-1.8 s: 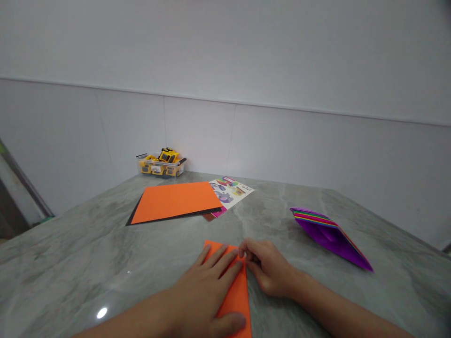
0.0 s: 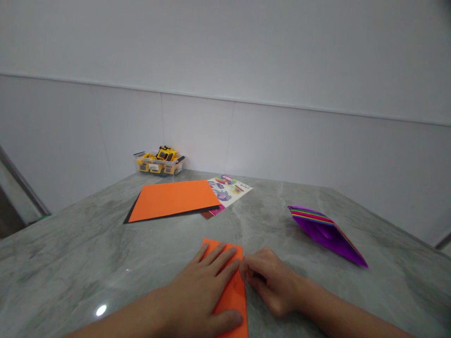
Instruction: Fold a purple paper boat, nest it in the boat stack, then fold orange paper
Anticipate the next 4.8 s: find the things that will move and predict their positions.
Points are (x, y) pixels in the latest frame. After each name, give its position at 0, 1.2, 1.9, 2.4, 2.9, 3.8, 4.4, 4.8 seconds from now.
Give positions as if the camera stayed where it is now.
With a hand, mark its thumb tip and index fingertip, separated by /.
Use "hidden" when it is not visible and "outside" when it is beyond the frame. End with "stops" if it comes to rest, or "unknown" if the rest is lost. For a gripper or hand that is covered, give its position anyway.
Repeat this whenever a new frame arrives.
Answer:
folded orange paper: (228, 291) (228, 290) (228, 290) (229, 287) (230, 287) (239, 275) (232, 277) (229, 280)
right hand: (254, 285)/(246, 285) (255, 288)/(249, 286) (248, 285)/(251, 283) (246, 253)/(239, 236) (252, 241)/(248, 228) (249, 242)/(249, 228) (248, 266)/(237, 238) (250, 276)/(225, 249)

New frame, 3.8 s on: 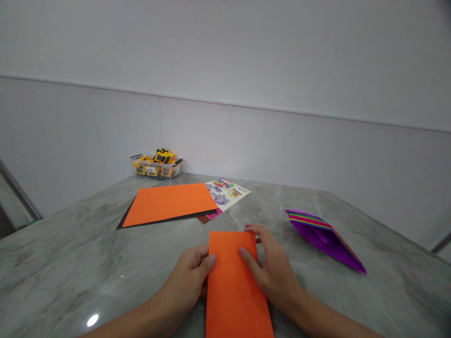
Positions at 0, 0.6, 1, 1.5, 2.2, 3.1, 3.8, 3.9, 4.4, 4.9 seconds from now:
folded orange paper: (235, 284) (228, 286) (225, 289) (224, 294) (222, 299) (221, 298) (237, 292) (237, 293) (238, 288) (233, 293)
left hand: (228, 253)/(234, 258) (219, 244)/(229, 259) (214, 240)/(223, 246) (217, 243)/(226, 250) (214, 255)/(214, 259) (219, 249)/(230, 256) (225, 291)/(217, 247) (225, 291)/(218, 246) (223, 277)/(218, 246) (219, 245)/(229, 256)
right hand: (246, 248)/(245, 233) (245, 274)/(233, 244) (247, 284)/(220, 256) (237, 290)/(211, 272) (217, 309)/(200, 283) (240, 286)/(220, 259) (249, 282)/(222, 255) (250, 285)/(222, 257) (257, 282)/(224, 250) (250, 286)/(221, 265)

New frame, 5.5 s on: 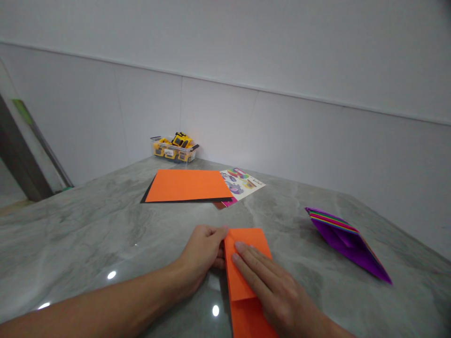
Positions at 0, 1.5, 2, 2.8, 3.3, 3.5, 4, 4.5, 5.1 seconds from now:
folded orange paper: (250, 282) (251, 280) (252, 276) (258, 271) (261, 271) (260, 270) (292, 309) (293, 308) (299, 313)
left hand: (232, 226)/(240, 242) (236, 229)/(237, 245) (227, 225)/(244, 232) (252, 247)/(263, 241) (256, 253)/(268, 241) (259, 252)/(268, 245) (288, 309)/(287, 337) (285, 302)/(279, 327) (283, 311)/(259, 326)
right hand: (260, 279)/(235, 259) (256, 282)/(229, 253) (256, 278)/(232, 251) (264, 274)/(244, 243) (266, 274)/(247, 242) (265, 274)/(245, 244) (272, 284)/(285, 278) (265, 279)/(277, 272) (266, 270)/(284, 279)

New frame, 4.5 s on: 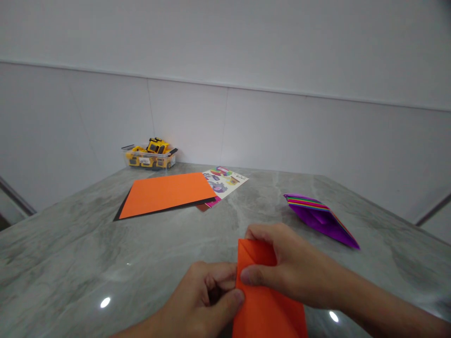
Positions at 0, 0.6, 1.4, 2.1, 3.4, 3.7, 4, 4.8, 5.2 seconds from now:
folded orange paper: (268, 298) (273, 301) (281, 299) (265, 290) (243, 279) (245, 278) (243, 279) (240, 279) (241, 274)
left hand: (256, 295)/(256, 321) (258, 303)/(239, 323) (270, 325)/outside (253, 294)/(246, 313) (225, 308)/(224, 231) (226, 308)/(224, 231) (225, 287)/(224, 232) (225, 245)/(236, 237) (236, 253)/(238, 279)
right hand: (243, 274)/(254, 265) (242, 266)/(259, 271) (253, 262)/(267, 268) (243, 236)/(240, 237) (232, 267)/(218, 244) (232, 271)/(218, 244) (232, 272)/(218, 244) (231, 267)/(218, 241) (234, 261)/(222, 232)

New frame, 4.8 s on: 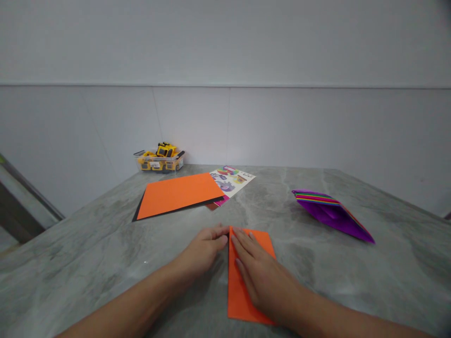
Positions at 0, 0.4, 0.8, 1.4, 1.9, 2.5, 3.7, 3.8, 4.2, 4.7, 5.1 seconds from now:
folded orange paper: (252, 272) (252, 268) (253, 265) (239, 235) (242, 242) (239, 235) (226, 251) (227, 251) (225, 250) (223, 249) (222, 252)
left hand: (235, 241)/(245, 234) (246, 248)/(250, 272) (244, 245)/(251, 262) (225, 231)/(236, 228) (233, 233)/(242, 237) (233, 233)/(236, 249) (236, 242)/(234, 239) (237, 241)/(234, 237) (230, 231)/(227, 226) (224, 217)/(221, 216) (211, 204)/(215, 216)
right hand: (242, 262)/(229, 238) (245, 256)/(232, 229) (246, 254)/(234, 224) (238, 235)/(238, 212) (242, 241)/(236, 237) (246, 241)/(231, 238) (230, 257)/(230, 276) (231, 256)/(232, 275) (228, 255)/(233, 274) (225, 255)/(231, 277) (221, 262)/(230, 281)

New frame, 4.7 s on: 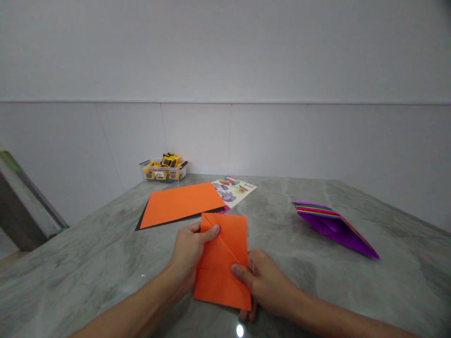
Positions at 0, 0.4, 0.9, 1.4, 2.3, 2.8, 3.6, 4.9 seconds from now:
folded orange paper: (223, 260) (223, 264) (225, 261) (223, 264) (234, 272) (248, 284) (269, 303) (270, 300)
left hand: (224, 228)/(222, 227) (212, 215)/(217, 227) (235, 252)/(231, 243) (224, 230)/(223, 229) (230, 284)/(240, 250) (252, 315)/(246, 255) (234, 311)/(259, 264) (235, 307)/(257, 260)
right hand: (225, 267)/(231, 291) (221, 274)/(230, 295) (226, 269)/(229, 282) (228, 275)/(231, 292) (258, 268)/(232, 261) (262, 255)/(262, 258) (260, 270)/(264, 273) (269, 276)/(278, 278)

